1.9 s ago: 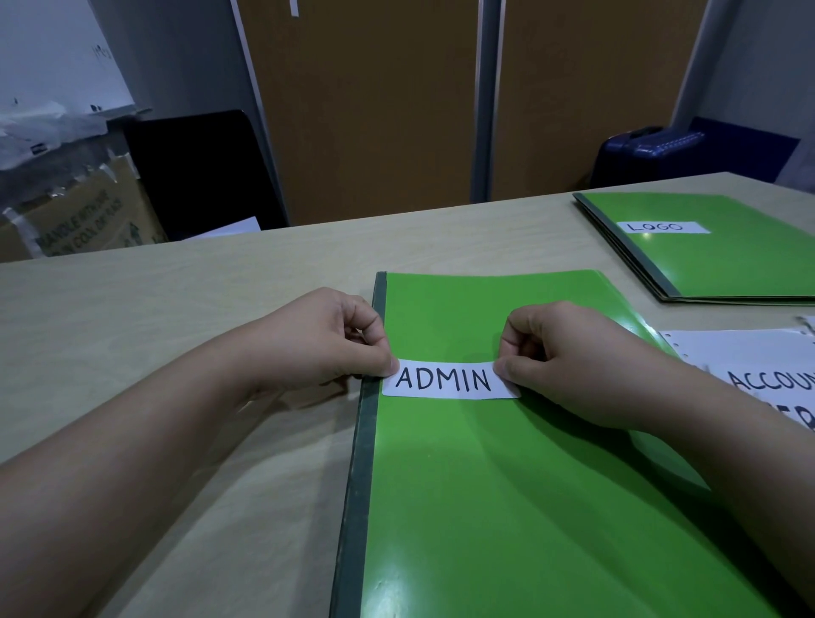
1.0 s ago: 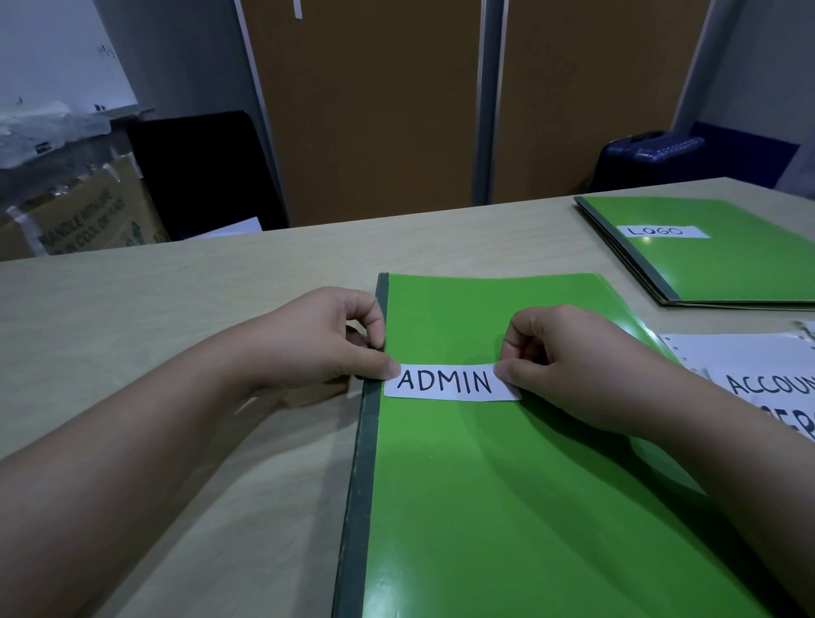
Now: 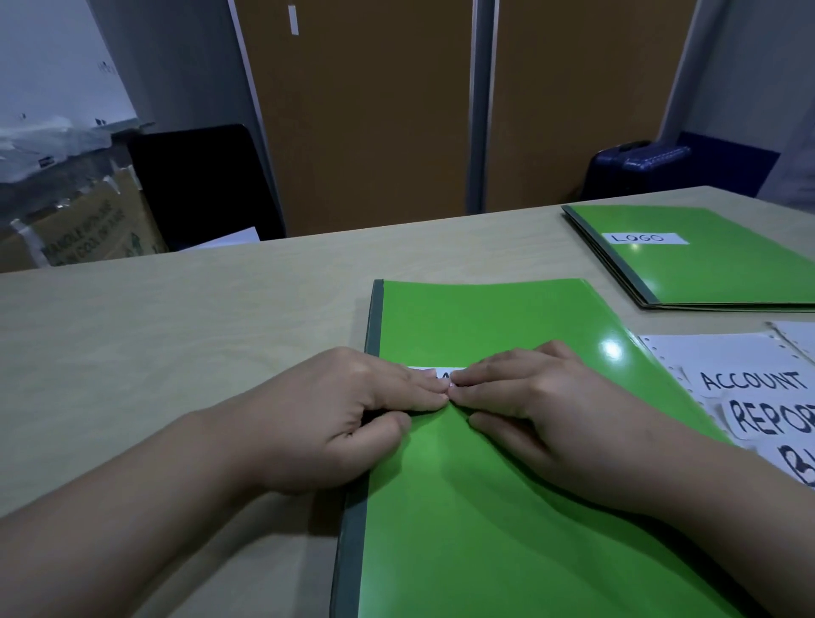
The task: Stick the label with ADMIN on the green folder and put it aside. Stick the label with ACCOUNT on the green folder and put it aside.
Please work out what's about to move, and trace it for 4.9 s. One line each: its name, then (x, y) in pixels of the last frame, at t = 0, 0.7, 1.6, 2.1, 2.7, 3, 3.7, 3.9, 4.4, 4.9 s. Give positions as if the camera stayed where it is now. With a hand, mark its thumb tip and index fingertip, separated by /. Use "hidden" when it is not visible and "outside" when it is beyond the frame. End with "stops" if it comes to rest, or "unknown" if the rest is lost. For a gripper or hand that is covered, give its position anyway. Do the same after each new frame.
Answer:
white ADMIN label: (439, 377) (445, 383) (443, 379) (441, 376) (392, 309) (436, 213) (657, 213) (657, 229) (655, 238) (649, 238)
green folder with dark spine: (512, 432) (512, 432) (512, 432) (510, 421) (453, 392) (518, 258) (726, 232) (719, 243) (708, 256) (703, 252)
left hand: (413, 416)/(465, 391) (370, 391)/(403, 392) (400, 396)/(399, 356) (395, 343)/(372, 328) (340, 262)/(339, 246) (381, 186)/(386, 184) (670, 245)/(639, 232) (665, 261)/(642, 247) (658, 256)/(631, 236) (715, 322)/(703, 337)
right hand: (472, 425)/(447, 409) (544, 395)/(490, 393) (542, 367)/(483, 357) (546, 365)/(487, 362) (564, 306)/(546, 302) (642, 266)/(641, 243) outside (803, 248)/outside (811, 251)/outside (803, 360)/(796, 358)

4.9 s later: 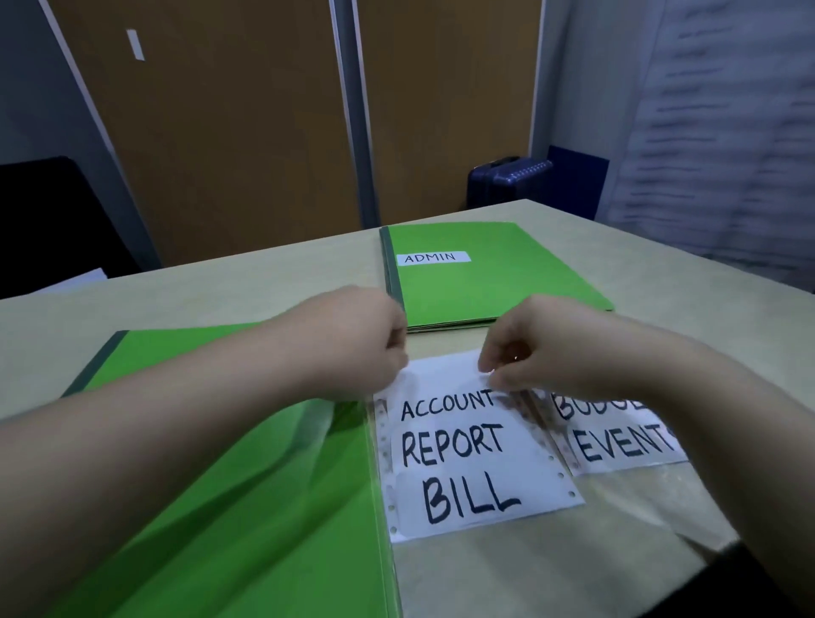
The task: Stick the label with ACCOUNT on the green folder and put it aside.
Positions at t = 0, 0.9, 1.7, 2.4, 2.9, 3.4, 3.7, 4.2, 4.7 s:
white ACCOUNT label: (448, 405) (430, 365) (139, 414) (110, 455) (113, 451) (120, 445) (118, 449) (120, 450) (125, 449)
left hand: (406, 350)/(399, 365) (383, 346)/(377, 360) (71, 417)/(61, 419) (18, 456)/(49, 452) (18, 462)/(43, 453) (42, 456)/(40, 452) (43, 455)/(35, 454) (61, 458)/(33, 456) (61, 459)/(51, 432)
right hand: (483, 378)/(480, 376) (476, 342)/(481, 349) (185, 370)/(170, 387) (158, 420)/(164, 431) (163, 415)/(170, 431) (161, 413)/(169, 430) (160, 416)/(169, 434) (164, 414)/(169, 433) (167, 418)/(172, 426)

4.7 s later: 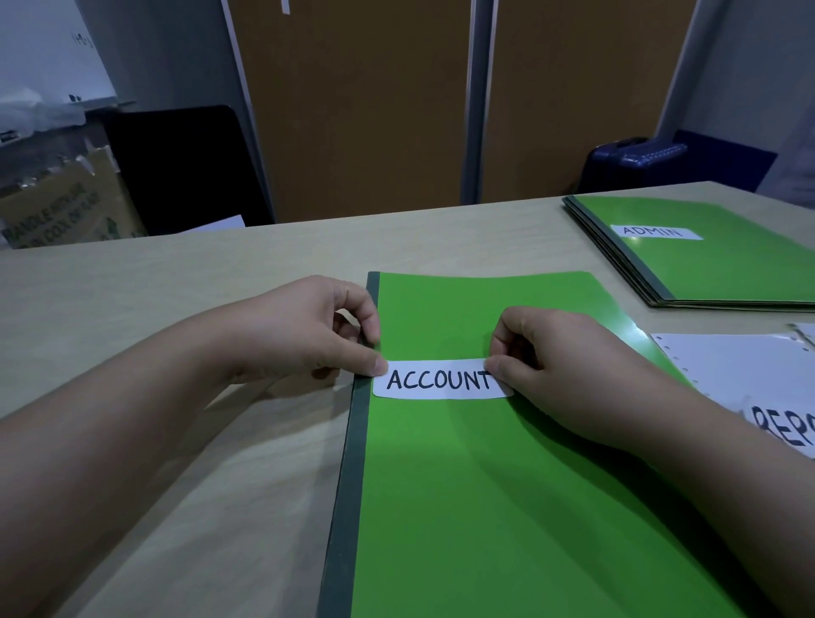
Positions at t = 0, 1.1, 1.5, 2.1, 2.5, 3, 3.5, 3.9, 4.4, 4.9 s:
white ACCOUNT label: (442, 378) (442, 382) (449, 384) (458, 387) (445, 384) (445, 383) (443, 378) (443, 377) (421, 373) (386, 249)
green folder with dark spine: (511, 424) (511, 424) (511, 424) (511, 424) (511, 424) (511, 424) (517, 424) (515, 424) (507, 424) (456, 299)
left hand: (385, 377)/(375, 352) (427, 427)/(460, 375) (432, 440)/(456, 389) (436, 437)/(464, 389) (344, 349)/(361, 358) (385, 389)/(404, 356) (405, 343)/(367, 317) (404, 322)/(367, 325) (393, 359)/(360, 339) (326, 237)/(324, 236)
right hand: (482, 355)/(495, 364) (461, 411)/(433, 387) (477, 405)/(453, 398) (474, 404)/(456, 394) (543, 353)/(540, 370) (520, 367)/(490, 364) (516, 367)/(481, 352) (560, 346)/(528, 340) (593, 330)/(568, 330) (599, 304)/(605, 216)

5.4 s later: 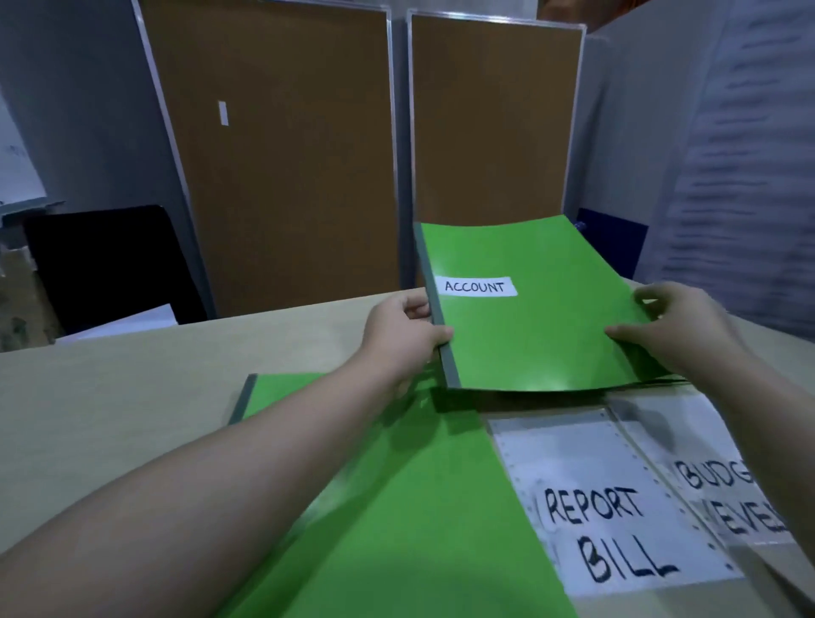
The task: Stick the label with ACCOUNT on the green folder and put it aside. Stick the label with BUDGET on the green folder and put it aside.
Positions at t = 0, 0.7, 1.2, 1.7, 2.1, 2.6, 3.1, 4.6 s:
white ACCOUNT label: (475, 287) (513, 317) stops
green folder with dark spine: (535, 306) (556, 332) stops
white BUDGET label: (718, 474) (718, 474) (718, 474) (718, 474) (713, 467) (717, 466) (640, 396) (299, 487)
left hand: (447, 343)/(444, 309) (495, 348)/(499, 350) (525, 342)/(503, 328) (702, 455)/(659, 437) (674, 433)/(644, 440) (648, 423)/(647, 443) (586, 366)/(573, 386) (235, 473)/(219, 483)
right hand: (598, 329)/(633, 296) (617, 342)/(649, 345) (631, 331)/(650, 332) (711, 443)/(707, 436) (750, 469)/(736, 446) (770, 462)/(768, 459) (692, 383)/(699, 386) (315, 456)/(339, 471)

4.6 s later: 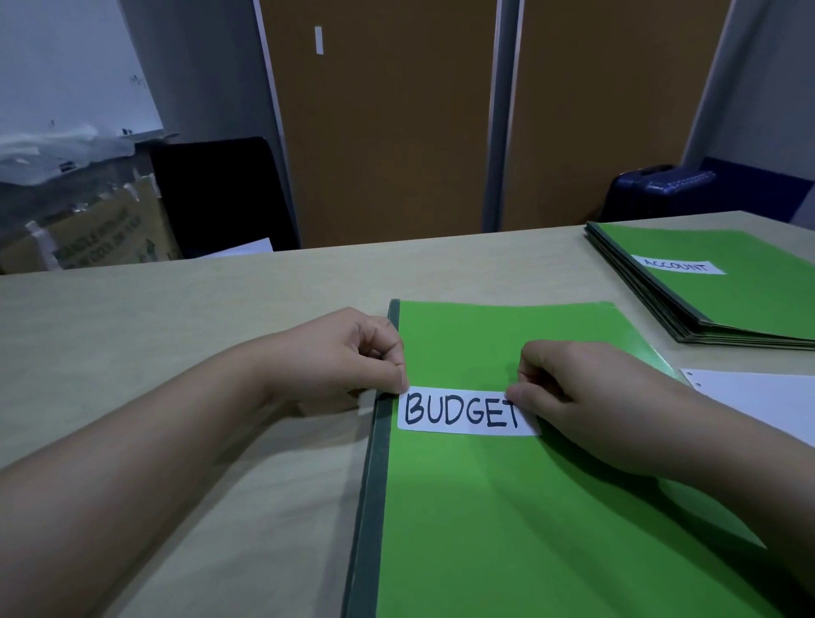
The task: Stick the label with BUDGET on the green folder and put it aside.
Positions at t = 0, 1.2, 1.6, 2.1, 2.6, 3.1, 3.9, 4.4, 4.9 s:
left hand: (409, 388)/(396, 395) (401, 389)/(393, 394) (402, 389)/(392, 393) (400, 391)/(390, 397) (399, 389)/(390, 395) (400, 390)/(391, 394) (396, 393)/(392, 397) (407, 399)/(384, 390) (432, 362)/(426, 368)
right hand: (497, 382)/(530, 399) (492, 383)/(533, 400) (490, 384)/(530, 401) (493, 386)/(530, 400) (491, 385)/(525, 400) (492, 383)/(521, 397) (491, 386)/(530, 401) (491, 387)/(519, 393) (518, 372)/(521, 379)

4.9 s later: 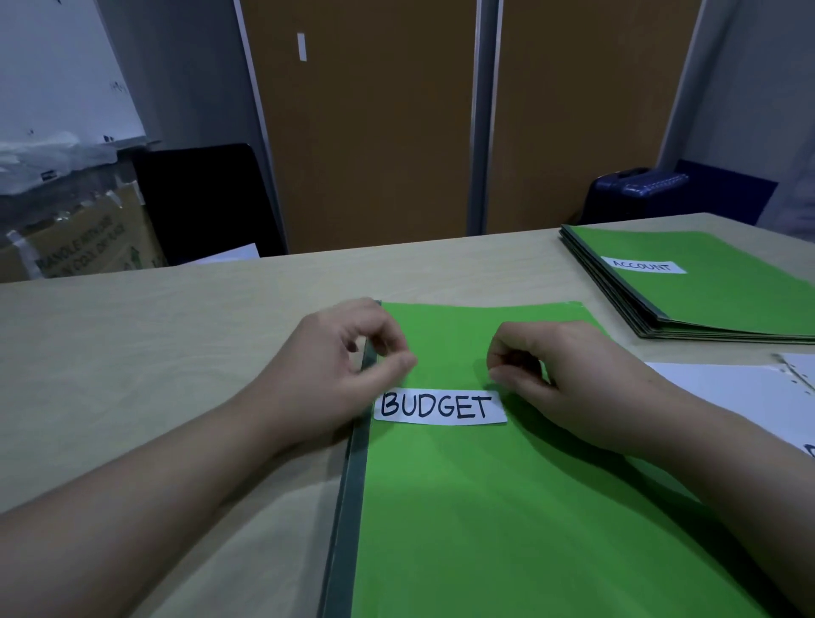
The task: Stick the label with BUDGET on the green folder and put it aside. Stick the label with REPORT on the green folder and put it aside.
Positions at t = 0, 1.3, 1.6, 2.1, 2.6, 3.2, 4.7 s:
white BUDGET label: (439, 406) (440, 410) (441, 409) (430, 400) (393, 259) (664, 209) (648, 265)
green folder with dark spine: (508, 450) (508, 450) (508, 450) (503, 447) (454, 298) (723, 233) (712, 281)
white REPORT label: hidden (814, 461) (814, 461) (814, 461) (814, 461) (814, 461) outside
left hand: (409, 360)/(403, 366) (367, 412)/(395, 409) (385, 417)/(413, 412) (429, 427)/(375, 349) (366, 266)/(352, 251) (706, 309)/(625, 220) (756, 424)/(707, 431)
right hand: (488, 367)/(491, 374) (520, 452)/(477, 419) (507, 452)/(465, 411) (554, 378)/(553, 381) (584, 345)/(598, 293) outside outside

